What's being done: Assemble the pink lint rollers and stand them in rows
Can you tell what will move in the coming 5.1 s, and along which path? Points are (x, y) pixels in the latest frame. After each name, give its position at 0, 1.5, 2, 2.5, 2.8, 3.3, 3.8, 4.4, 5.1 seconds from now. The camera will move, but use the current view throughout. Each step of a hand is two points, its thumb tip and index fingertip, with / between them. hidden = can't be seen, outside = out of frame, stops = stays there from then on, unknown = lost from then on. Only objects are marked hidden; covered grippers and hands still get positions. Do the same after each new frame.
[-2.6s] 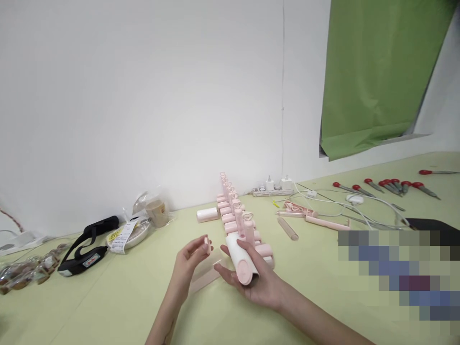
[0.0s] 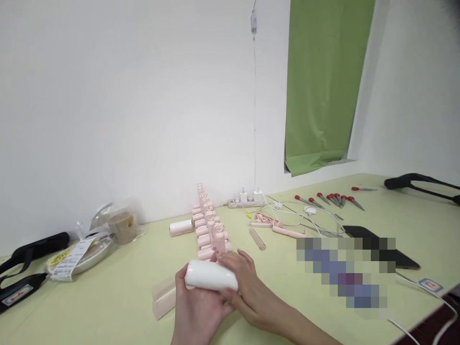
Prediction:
white lint roll: (211, 277) (221, 303) (202, 295) (198, 306) (204, 310) (204, 322) (201, 327) (201, 320) (216, 334)
pink roller frame: (289, 232) (221, 277) (213, 281) (204, 315) (215, 318) (220, 326) (218, 333) (212, 338) (229, 319)
round pink end plug: (188, 275) (203, 279) (193, 268) (204, 286) hidden hidden hidden hidden hidden
round pink end plug: (236, 284) (247, 328) hidden hidden hidden hidden hidden hidden hidden
left hand: (196, 261)/(217, 255) (204, 269)/(233, 274) (185, 260)/(208, 256) (196, 269)/(200, 298) (209, 295)/(205, 318) (209, 309)/(204, 331) (207, 315)/(199, 338) (207, 297)/(202, 330) outside/(225, 334)
right hand: (229, 295)/(219, 262) (218, 273)/(209, 270) (212, 263)/(205, 259) (211, 277)/(212, 285) (212, 307)/(221, 298) (212, 323)/(223, 302) (209, 330)/(223, 306) (207, 315)/(213, 297) (235, 329)/(223, 317)

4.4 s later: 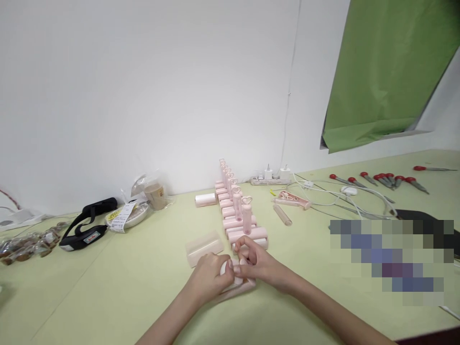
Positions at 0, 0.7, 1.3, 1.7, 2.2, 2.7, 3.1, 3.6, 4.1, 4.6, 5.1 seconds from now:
white lint roll: (229, 274) (240, 285) (236, 293) (235, 291) (235, 291) (225, 254) (234, 255) (253, 280) (259, 279) (259, 284) (261, 286)
pink roller frame: (239, 288) (253, 277) (243, 288) (241, 287) (240, 287) (238, 257) (239, 241) (247, 262) (254, 267) (258, 269) (259, 270)
translucent pink roller cover: (204, 248) (204, 248) (204, 248) (204, 248) (204, 248) (204, 248) (204, 248) (249, 284) (259, 285) (261, 289) (262, 290)
translucent pink handle tube: (282, 215) (282, 215) (282, 215) (282, 215) (282, 215) (282, 215) (282, 215) (282, 215) (282, 215) (280, 215) (265, 258)
left hand: (233, 258)/(229, 281) (255, 302)/(250, 288) (260, 318)/(248, 292) (259, 317)/(251, 292) (258, 317)/(253, 292) (246, 266)/(239, 260) (211, 257)/(196, 230) (236, 293)/(226, 257) (242, 289)/(234, 258) (241, 290)/(238, 257) (244, 289)/(240, 259)
right hand: (235, 271)/(239, 258) (260, 286)/(248, 275) (259, 315)/(263, 293) (261, 313)/(268, 288) (261, 318)/(271, 295) (252, 264)/(247, 236) (244, 250)/(235, 236) (256, 268)/(245, 255) (261, 275)/(251, 263) (280, 215)/(283, 214) (275, 256)/(262, 254)

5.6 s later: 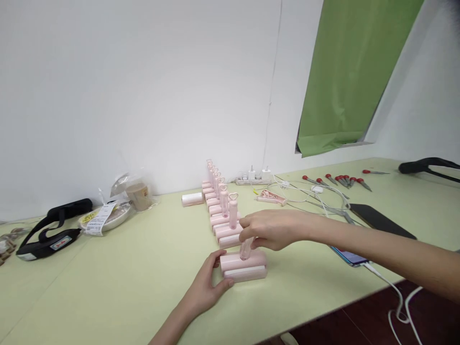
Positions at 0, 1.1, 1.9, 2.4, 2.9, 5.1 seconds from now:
white lint roll: (244, 272) (245, 270) (249, 266) (249, 269) (248, 268) (197, 218)
pink roller frame: (243, 261) (242, 259) (250, 255) (251, 258) (250, 256) (195, 212)
translucent pink roller cover: (245, 277) (246, 275) (249, 271) (249, 273) (249, 272) (198, 221)
translucent pink handle tube: (247, 247) (240, 244) (239, 240) (240, 244) hidden (192, 198)
pink heart-loop handle cap: (264, 194) (269, 191) (244, 212) (238, 228) (236, 228) (190, 185)
left hand: (230, 279)/(226, 252) (232, 252)/(216, 223) (250, 232)/(243, 242) (250, 234)/(246, 242) (249, 241)/(244, 250) (191, 201)/(185, 195)
right hand: (255, 242)/(248, 249) (269, 186)/(269, 186) (247, 203)/(243, 203) (239, 222)/(235, 226) (230, 236)/(220, 235) (258, 206)/(252, 201)

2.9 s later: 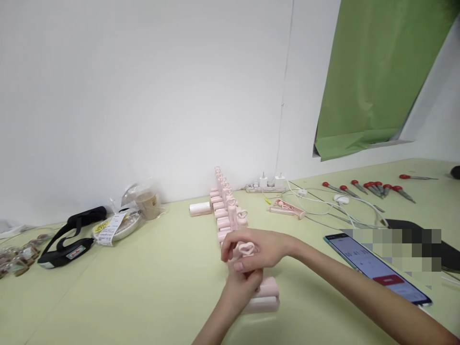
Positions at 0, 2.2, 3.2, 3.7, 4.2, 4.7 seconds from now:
white lint roll: (260, 302) (204, 232) stops
pink roller frame: (262, 287) (202, 225) stops
translucent pink roller cover: (261, 308) (205, 236) stops
pink heart-loop handle cap: (246, 250) (196, 198) stops
white lint roll: (200, 208) (202, 206) (225, 285) (244, 266) (238, 281) (235, 286)
pink roller frame: (288, 210) (280, 211) (286, 220) stops
translucent pink roller cover: hidden (205, 208) (208, 262) (209, 284) (207, 296) (207, 296)
round pink end plug: hidden hidden hidden (226, 245) (210, 245) (216, 256)
round pink end plug: hidden hidden (208, 291) (230, 266) (225, 289) (222, 289)
left hand: (261, 267)/(255, 278) (199, 212)/(193, 204) (208, 227)/(202, 234) (201, 287)/(191, 264) (214, 246)/(217, 233) (214, 259)/(220, 242)
right hand: (238, 267)/(226, 264) (271, 218)/(264, 212) (224, 252)/(209, 267) (236, 240)/(226, 230) (223, 254)/(214, 250) (229, 245)/(216, 261)

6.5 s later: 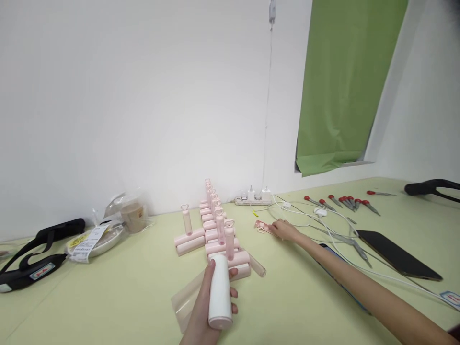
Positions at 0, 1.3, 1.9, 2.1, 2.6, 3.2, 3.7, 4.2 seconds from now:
white lint roll: (220, 290) (237, 295) (226, 319) (232, 324) (230, 318) (243, 290) (227, 340) (237, 335)
pink roller frame: hidden (247, 273) (238, 330) (250, 337) (248, 321) (243, 270) (222, 322) (233, 317)
translucent pink roller cover: (188, 302) (188, 302) (188, 302) (188, 302) (188, 302) (196, 299) outside outside
left hand: (217, 260)/(223, 261) (231, 269)/(223, 257) (251, 343)/(245, 288) outside/(253, 314) (241, 344)/(245, 295) (198, 322)/(179, 279) outside/(202, 300) (222, 343)/(203, 302)

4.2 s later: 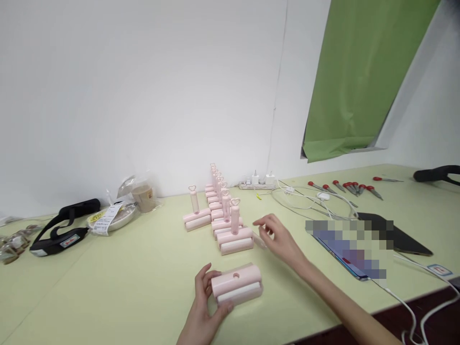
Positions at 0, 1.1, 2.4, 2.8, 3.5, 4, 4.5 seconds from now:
white lint roll: (239, 292) (244, 299) (239, 302) (241, 299) (241, 304) (243, 302) (240, 288)
pink roller frame: (236, 279) (241, 287) (239, 287) (243, 285) (243, 289) (242, 288) (237, 281)
translucent pink roller cover: (241, 299) (245, 305) (240, 310) (241, 306) (242, 312) (244, 310) (241, 295)
translucent pink handle tube: (259, 241) (245, 270) (234, 268) (232, 259) (233, 268) (234, 268) (208, 242)
pink heart-loop handle cap: (262, 221) (262, 221) (262, 223) (246, 234) (232, 246) (231, 243) (232, 249)
left hand: (227, 296)/(210, 267) (231, 305)/(220, 273) (244, 269)/(225, 231) (247, 250)/(239, 265) (240, 256)/(238, 260) (211, 248)/(238, 250) (231, 252)/(235, 253)
right hand: (255, 236)/(248, 231) (253, 271)/(241, 273) (263, 226)/(259, 224) (247, 231)/(239, 233) (227, 249)/(228, 255) (218, 249)/(206, 245) (223, 261)/(213, 276)

